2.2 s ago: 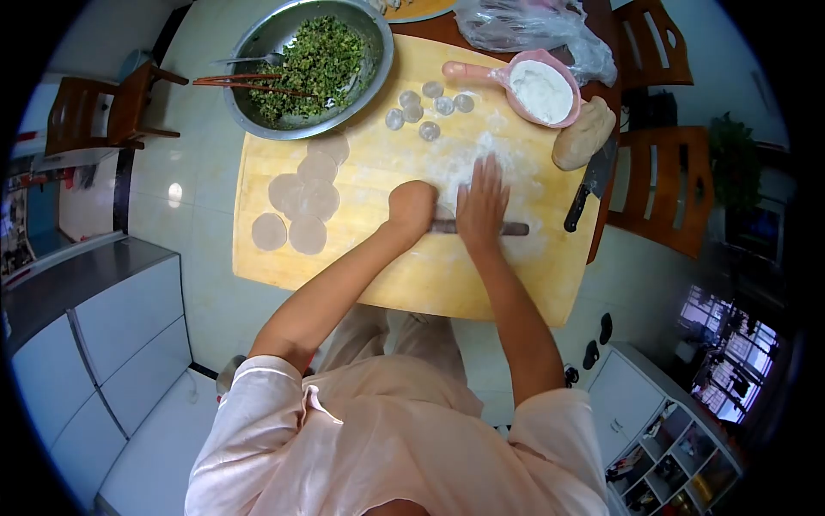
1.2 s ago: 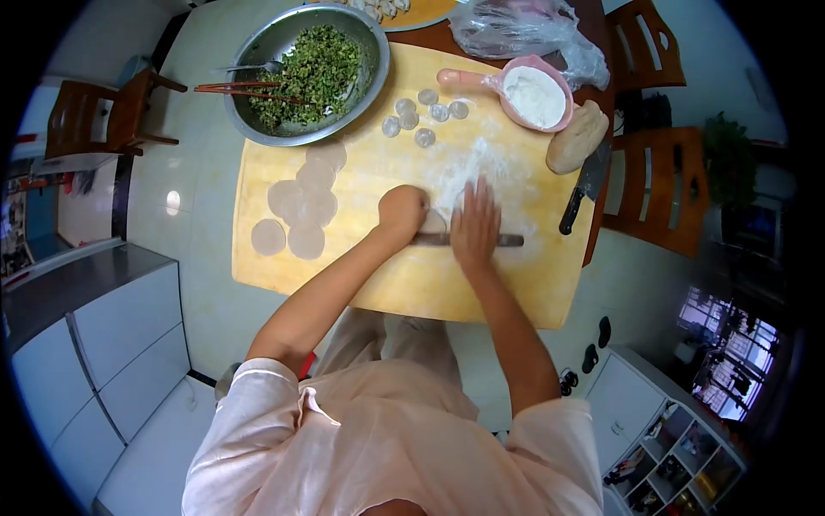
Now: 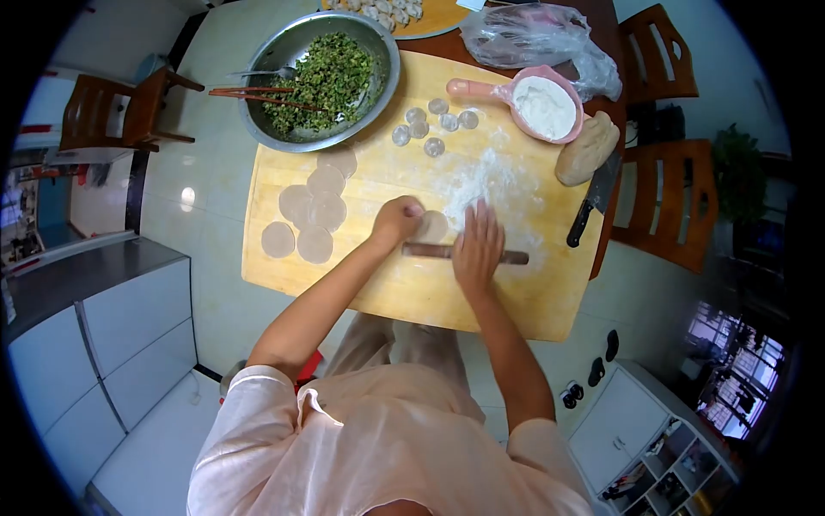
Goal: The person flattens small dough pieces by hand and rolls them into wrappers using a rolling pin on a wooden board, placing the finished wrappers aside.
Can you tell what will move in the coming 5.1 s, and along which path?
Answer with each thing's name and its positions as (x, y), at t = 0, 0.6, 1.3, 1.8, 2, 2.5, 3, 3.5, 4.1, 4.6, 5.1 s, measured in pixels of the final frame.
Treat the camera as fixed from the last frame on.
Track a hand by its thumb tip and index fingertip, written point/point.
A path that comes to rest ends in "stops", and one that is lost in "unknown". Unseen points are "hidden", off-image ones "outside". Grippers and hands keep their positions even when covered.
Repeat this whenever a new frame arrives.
dark wooden rolling pin: (465, 253) (470, 238) (461, 271) (489, 254) (494, 257) (492, 250) (485, 255) (483, 256) (486, 239) (485, 231) (484, 227)
round dough piece: (431, 226) (435, 216) (293, 169) stops
round dough piece: (434, 147) (434, 147) (434, 147) (435, 143) (473, 227) (471, 229) (466, 227) (464, 227) (465, 222) hidden hidden
left hand: (421, 221)/(418, 216) (431, 222)/(430, 212) (364, 188)/(368, 182) (440, 160)/(439, 158) (468, 226)/(466, 220) (468, 220)/(464, 217) (458, 220)/(457, 216) (458, 222)/(455, 217) (462, 220)/(462, 218) (458, 217)/(457, 215) (455, 213)/(451, 211)
right hand: (462, 235)/(475, 208) (463, 201)/(477, 177) (461, 281)/(461, 262) (486, 265)/(488, 247) (483, 261)/(493, 238) (485, 234)/(501, 208) (480, 243)/(494, 216) (477, 245)/(491, 219) (480, 208)/(494, 182) (482, 192)/(497, 168) (481, 185)/(497, 161)

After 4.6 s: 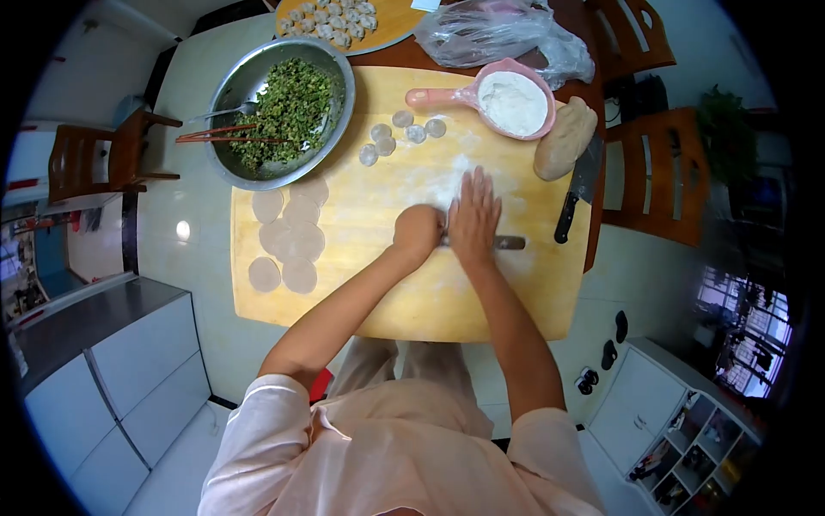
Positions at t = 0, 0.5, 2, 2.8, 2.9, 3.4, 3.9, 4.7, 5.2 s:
dark wooden rolling pin: (465, 241) (464, 237) (461, 234) (453, 270) (457, 250) (454, 255) (453, 256) (448, 267) (449, 276)
round dough piece: hidden hidden (435, 231) (422, 242) (425, 239) (422, 239) (423, 236) (419, 238) (264, 242)
left hand: (436, 230)/(435, 228) (433, 227)/(429, 224) (426, 224)/(423, 222) (410, 227)/(408, 225) (415, 233)/(413, 230) (405, 235)/(406, 230) (411, 237)/(409, 232) (414, 235)/(412, 231) (285, 251)/(292, 243)
right hand: (457, 202)/(470, 175) (455, 194)/(468, 167) (450, 191)/(461, 164) (446, 253)/(460, 226) (446, 223)/(462, 195) (446, 232)/(455, 204) (446, 232)/(456, 206) (442, 258)/(449, 232) (446, 280)/(451, 258)

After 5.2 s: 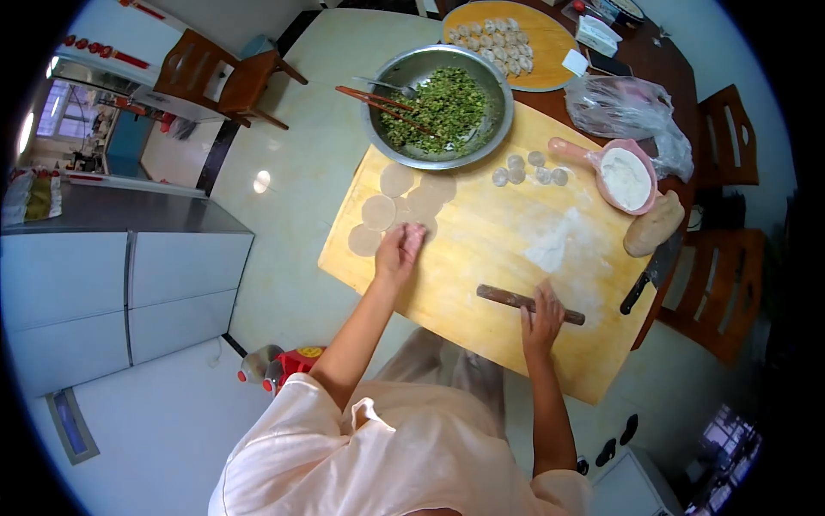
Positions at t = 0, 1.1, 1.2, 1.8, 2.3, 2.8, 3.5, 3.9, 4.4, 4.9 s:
dark wooden rolling pin: (530, 304) (564, 285) (561, 274) (558, 291) (553, 293) (549, 293) (561, 270) (555, 281) stops
round dough piece: (500, 177) (551, 267) (550, 267) (545, 266) (542, 263) (539, 260) stops
left hand: (398, 227)/(406, 223) (551, 265)/(550, 263) (550, 259)/(548, 258) (543, 257)/(544, 252) (541, 255)/(540, 252) (536, 253)/(535, 250) (540, 254)/(539, 250) (533, 258)/(533, 254) (530, 261)/(529, 257) (524, 255)/(523, 251)
right hand: (525, 308)/(538, 289) (565, 266)/(581, 244) (572, 245)/(586, 225) (559, 276)/(573, 256) (558, 279)/(572, 259) (554, 282)/(569, 262) (563, 235)/(581, 216) (557, 259)/(573, 239) (554, 256)/(570, 235) (550, 252)/(567, 232)

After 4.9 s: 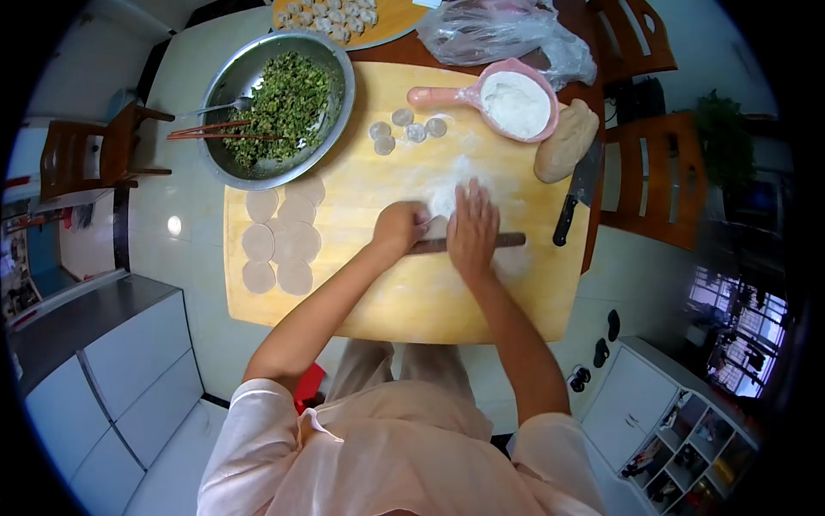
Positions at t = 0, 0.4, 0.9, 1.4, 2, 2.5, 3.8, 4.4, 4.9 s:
dark wooden rolling pin: (463, 243) (459, 259) (458, 254) (459, 245) (460, 241) (462, 268) (466, 270) (469, 255) (468, 244)
round dough piece: (436, 228) (431, 230) (429, 232) (426, 232) (430, 226) (444, 235) (455, 246) stops
left hand: (422, 228)/(420, 224) (421, 222)/(421, 217) (420, 215)/(417, 214) (414, 217)/(414, 216) (421, 214)/(420, 212) (435, 233)/(446, 227) (456, 235)/(459, 232) (448, 230)/(449, 225) (442, 226)/(444, 224)
right hand: (450, 215)/(463, 187) (454, 245)/(463, 217) (452, 238)/(463, 209) (451, 221)/(462, 193) (447, 213)/(458, 186) (461, 278)/(459, 260) (473, 262)/(477, 245) (467, 226)/(481, 200) (467, 206)/(480, 182)

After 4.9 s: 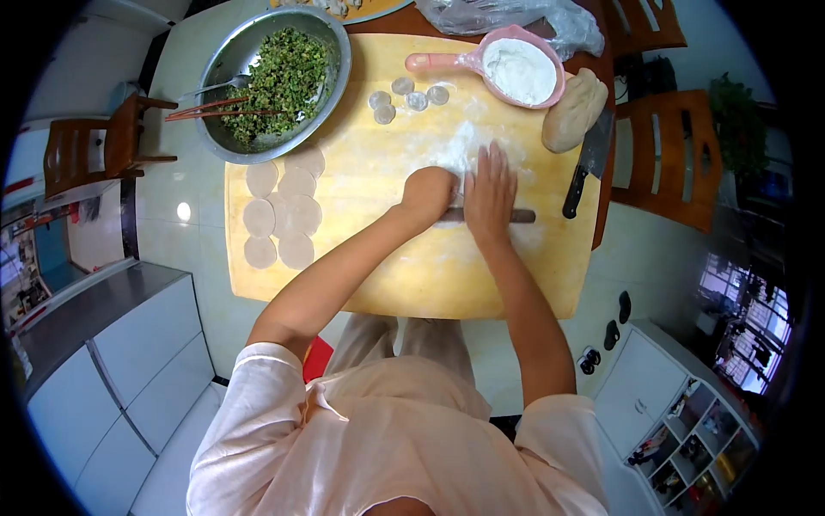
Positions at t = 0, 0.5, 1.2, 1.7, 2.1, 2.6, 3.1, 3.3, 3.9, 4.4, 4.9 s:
dark wooden rolling pin: (473, 214) (473, 207) (462, 246) (459, 246) (461, 236) (457, 245) (487, 215) (489, 223) (488, 210) (481, 228) (484, 229)
round dough piece: (454, 213) (446, 214) (428, 213) (422, 213) (422, 221) (308, 258) stops
round dough piece: (384, 114) (384, 114) (384, 114) (384, 114) (384, 114) (384, 114) (398, 126) (466, 193) (466, 196) (452, 184) (451, 172)
left hand: (445, 195)/(448, 193) (437, 193)/(435, 191) (420, 199)/(420, 198) (411, 201)/(409, 199) (421, 212)/(420, 206) (331, 185)/(332, 173) (401, 136)/(400, 131) (466, 197)/(470, 186) (463, 185)/(461, 180) (449, 206)/(456, 190) (455, 190)/(454, 183)
right hand: (471, 174)/(484, 149) (465, 167)/(481, 141) (462, 235)/(470, 206) (456, 242)/(465, 212) (451, 225)/(461, 196) (455, 258)/(452, 238) (489, 224)/(485, 208) (486, 231)/(483, 216) (480, 189)/(492, 163) (475, 227)/(488, 200) (476, 233)/(483, 212)

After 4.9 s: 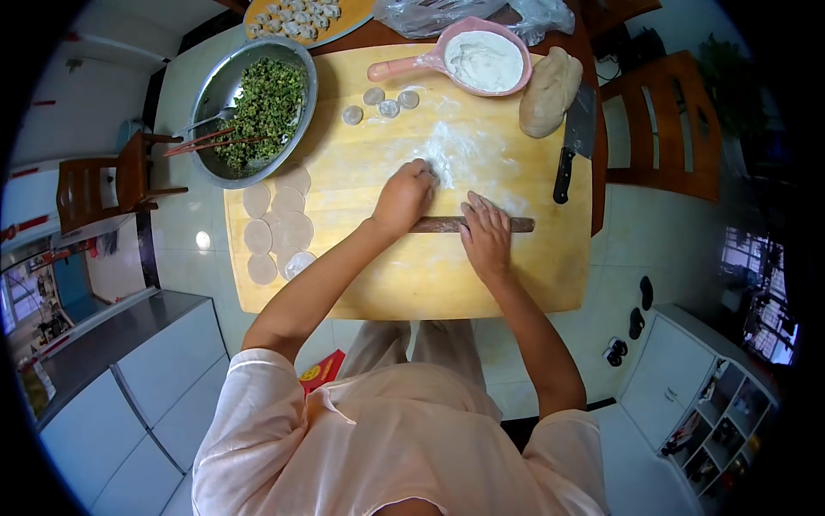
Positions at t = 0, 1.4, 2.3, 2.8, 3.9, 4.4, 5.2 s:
dark wooden rolling pin: (468, 224) (460, 232) (462, 231) (461, 236) (463, 247) stops
round dough piece: (427, 172) (385, 140) (382, 184) (420, 219) (418, 218) (447, 229) (437, 217)
left hand: (431, 189)/(429, 182) (380, 186)/(378, 176) (369, 182)/(364, 185) (388, 213)/(393, 202) (416, 216)/(409, 215) (443, 221)/(444, 217) (429, 212)/(430, 207)
right hand: (461, 229)/(465, 208) (460, 229)/(468, 202) (461, 230)/(467, 207) (460, 244)/(464, 223) (463, 253)/(466, 238) (465, 247)/(469, 231) (461, 236)/(467, 207)

